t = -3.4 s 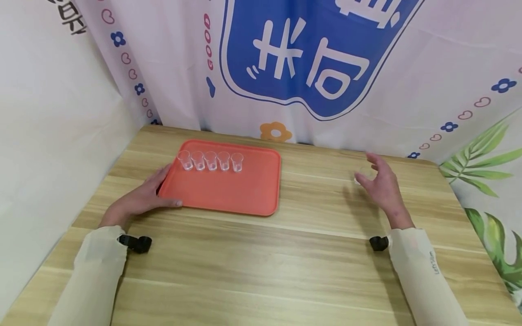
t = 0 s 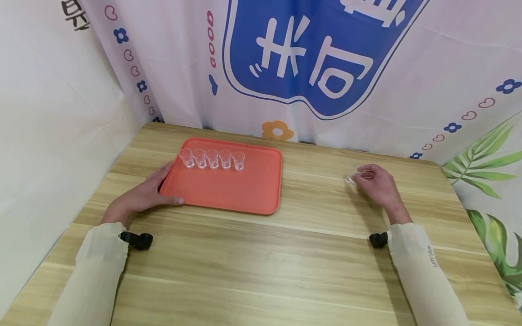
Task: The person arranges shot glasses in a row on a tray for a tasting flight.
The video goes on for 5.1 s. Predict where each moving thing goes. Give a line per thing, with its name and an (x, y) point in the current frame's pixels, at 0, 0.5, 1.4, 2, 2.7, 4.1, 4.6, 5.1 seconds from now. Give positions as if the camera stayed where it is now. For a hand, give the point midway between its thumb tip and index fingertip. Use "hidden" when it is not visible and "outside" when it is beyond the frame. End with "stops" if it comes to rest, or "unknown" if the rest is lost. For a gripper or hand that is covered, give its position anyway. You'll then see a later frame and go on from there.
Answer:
clear shot glass: (354, 177) (342, 176) (320, 167) (302, 165) (284, 162) (255, 165) stops
right hand: (347, 173) (336, 171) (312, 165) (294, 163) (275, 161) (248, 166) stops

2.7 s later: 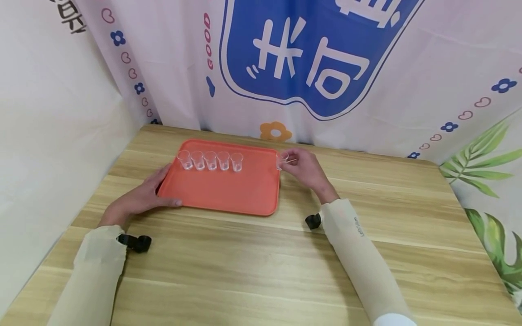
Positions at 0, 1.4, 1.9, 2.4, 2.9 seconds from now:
clear shot glass: (281, 163) (253, 166) stops
right hand: (273, 162) (246, 167) (242, 167) (242, 167) (246, 165)

